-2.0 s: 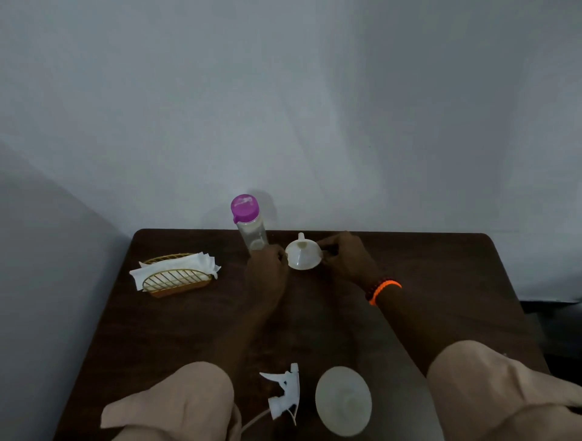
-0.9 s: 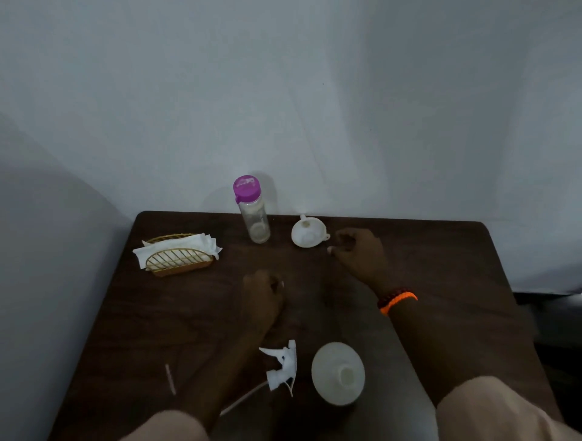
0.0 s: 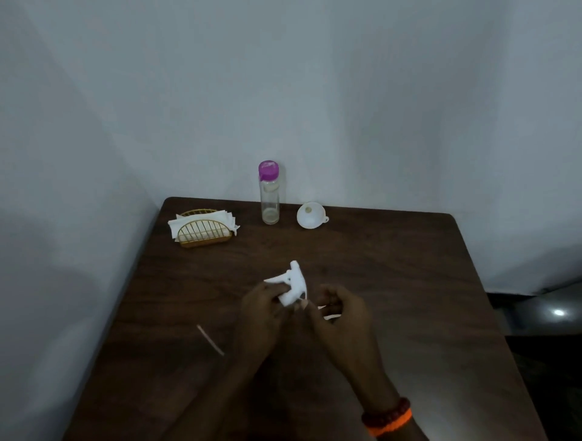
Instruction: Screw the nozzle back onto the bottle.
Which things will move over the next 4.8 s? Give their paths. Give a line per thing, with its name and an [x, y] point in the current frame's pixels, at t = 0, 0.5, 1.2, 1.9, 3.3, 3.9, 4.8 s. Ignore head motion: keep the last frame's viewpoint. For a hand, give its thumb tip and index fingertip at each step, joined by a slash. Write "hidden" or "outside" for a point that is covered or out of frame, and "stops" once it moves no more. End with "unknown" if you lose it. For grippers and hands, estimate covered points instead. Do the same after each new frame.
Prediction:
white spray nozzle with tube: [294, 284] [419, 263] [480, 273] [463, 251] [350, 288] [345, 290] [345, 292]
translucent spray bottle: [329, 314] [329, 314] [329, 314] [329, 314] [338, 319] [341, 320] [346, 320]
left hand: [297, 299]/[290, 286] [402, 304]/[390, 270] [348, 320]/[352, 312] [354, 316]/[353, 310] [350, 318]/[341, 297] [351, 311]/[346, 306] [354, 310]/[345, 307]
right hand: [303, 302]/[313, 298] [410, 273]/[411, 262] [478, 271]/[476, 268] [460, 247]/[463, 250] [348, 302]/[348, 288] [343, 301]/[346, 294] [348, 306]/[349, 295]

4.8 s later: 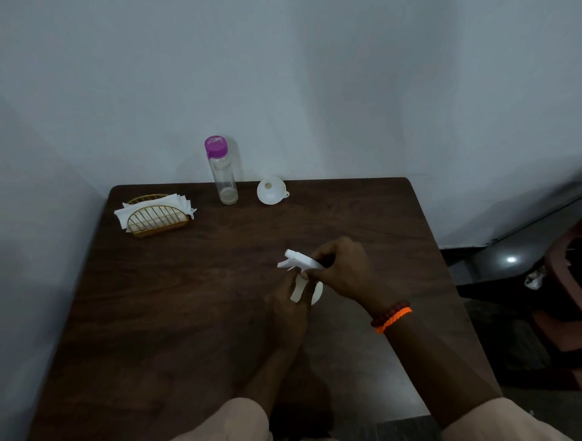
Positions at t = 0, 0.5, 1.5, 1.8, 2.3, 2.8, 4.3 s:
white spray nozzle with tube: [302, 261] [300, 261] [302, 262] [301, 262] [304, 261] [307, 259] [333, 303]
translucent spray bottle: [306, 288] [308, 289] [304, 288] [306, 288] [309, 288] [311, 284] [378, 364]
left hand: [312, 277]/[305, 276] [308, 280]/[299, 276] [318, 285]/[298, 272] [309, 281]/[303, 271] [313, 281]/[310, 272] [321, 278]/[312, 270] [375, 333]/[347, 312]
right hand: [305, 274]/[307, 263] [304, 273]/[305, 263] [305, 274]/[307, 265] [304, 274]/[306, 265] [308, 273]/[308, 264] [309, 271]/[310, 264] [309, 317]/[318, 313]

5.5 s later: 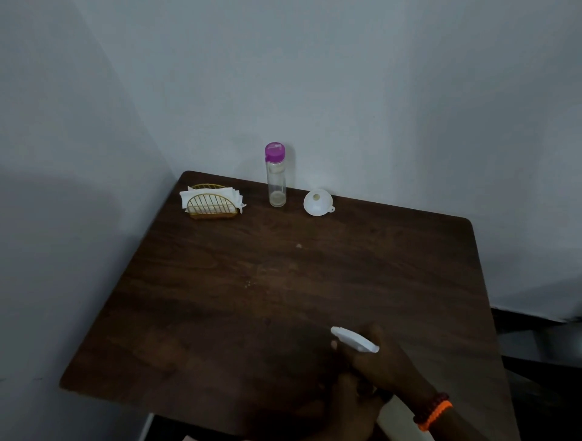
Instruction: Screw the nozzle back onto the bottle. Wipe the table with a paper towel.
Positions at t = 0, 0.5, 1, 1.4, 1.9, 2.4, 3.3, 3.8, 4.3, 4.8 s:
white spray nozzle with tube: [354, 340] [393, 297] [398, 193] [378, 177] [374, 183] [378, 177] stops
translucent spray bottle: [397, 416] [390, 345] [385, 228] [367, 209] stops
white paper towel: hidden hidden hidden hidden hidden hidden [208, 194] [201, 188] [228, 220] [260, 257]
right hand: [331, 343]/[353, 338] [385, 315]/[388, 310] [401, 202]/[392, 195] [386, 184]/[372, 182] [382, 190]/[368, 183] [384, 157]/[372, 133] [231, 190]/[234, 183] [226, 183]/[225, 181] [239, 198]/[234, 195] [273, 227]/[271, 231]

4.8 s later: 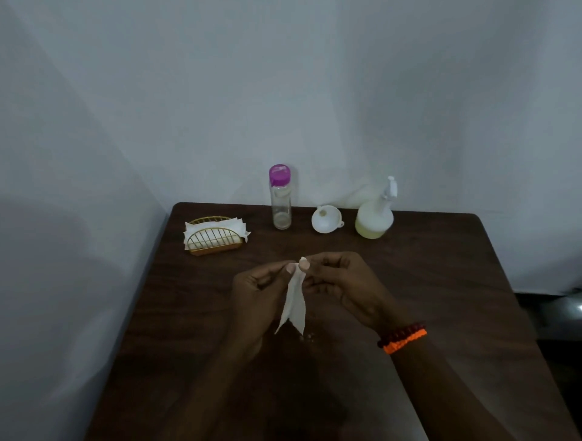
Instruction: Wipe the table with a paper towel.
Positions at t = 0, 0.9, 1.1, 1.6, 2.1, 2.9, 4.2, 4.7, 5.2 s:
white paper towel: [294, 302] [339, 275] [336, 306] [328, 298] [237, 368] [217, 402] outside [238, 383] [336, 275]
left hand: [294, 268]/[298, 268] [329, 296]/[335, 282] [311, 322]/[312, 312] [181, 413]/[163, 399] [164, 431]/[141, 414] [158, 437]/[140, 416] [162, 435]/[145, 412] stops
right hand: [304, 266]/[298, 267] [362, 293]/[352, 284] [359, 326]/[347, 299] [321, 299]/[326, 278] [232, 374]/[239, 342] [206, 426]/[215, 385] outside/[438, 437] [225, 408]/[237, 368] [319, 277]/[343, 268]

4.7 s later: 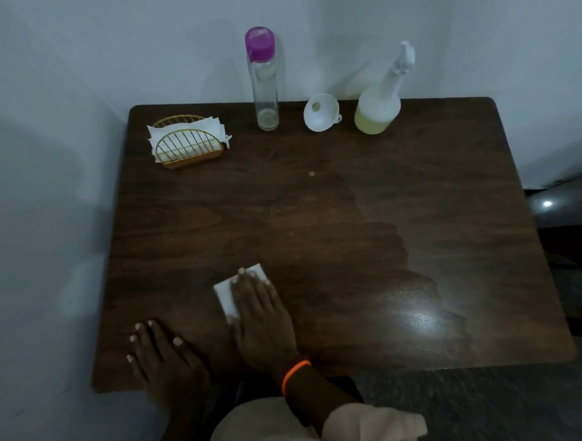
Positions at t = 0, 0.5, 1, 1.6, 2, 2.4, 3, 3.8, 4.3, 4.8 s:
white paper towel: [242, 291] [336, 178] [264, 186] [231, 360] [302, 362] [340, 359] [347, 362] [376, 336] [346, 349] [349, 396]
left hand: [172, 342]/[150, 325] [173, 339]/[151, 323] [174, 341]/[150, 325] [170, 346]/[149, 329] [171, 346]/[153, 328] [324, 387]/[326, 368] [329, 379]/[333, 370] [345, 324]/[353, 317] [320, 366]/[326, 360] [308, 392]/[325, 387]
right hand: [232, 314]/[239, 277] [317, 182]/[343, 170] [263, 205]/[258, 177] [246, 382]/[221, 357] [326, 398]/[296, 377] [365, 385]/[359, 358] [364, 381]/[360, 368] [406, 330]/[403, 326] [386, 364]/[365, 351] [395, 399]/[381, 389]

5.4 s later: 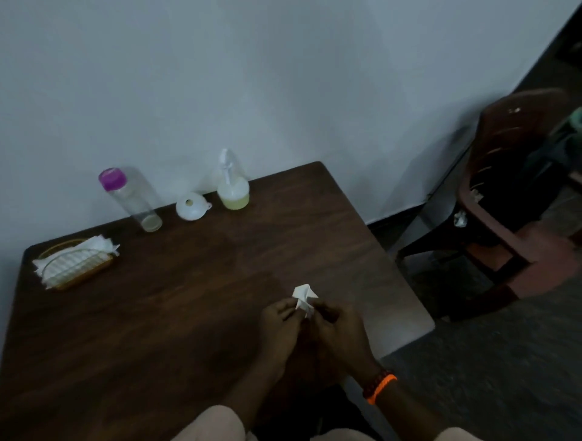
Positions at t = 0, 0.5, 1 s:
white paper towel: [305, 299] [379, 210] [371, 196]
left hand: [304, 309]/[308, 307] [374, 212]/[373, 211] [369, 193]/[363, 192]
right hand: [313, 309]/[306, 300] [386, 213]/[389, 202] [377, 201]/[377, 201]

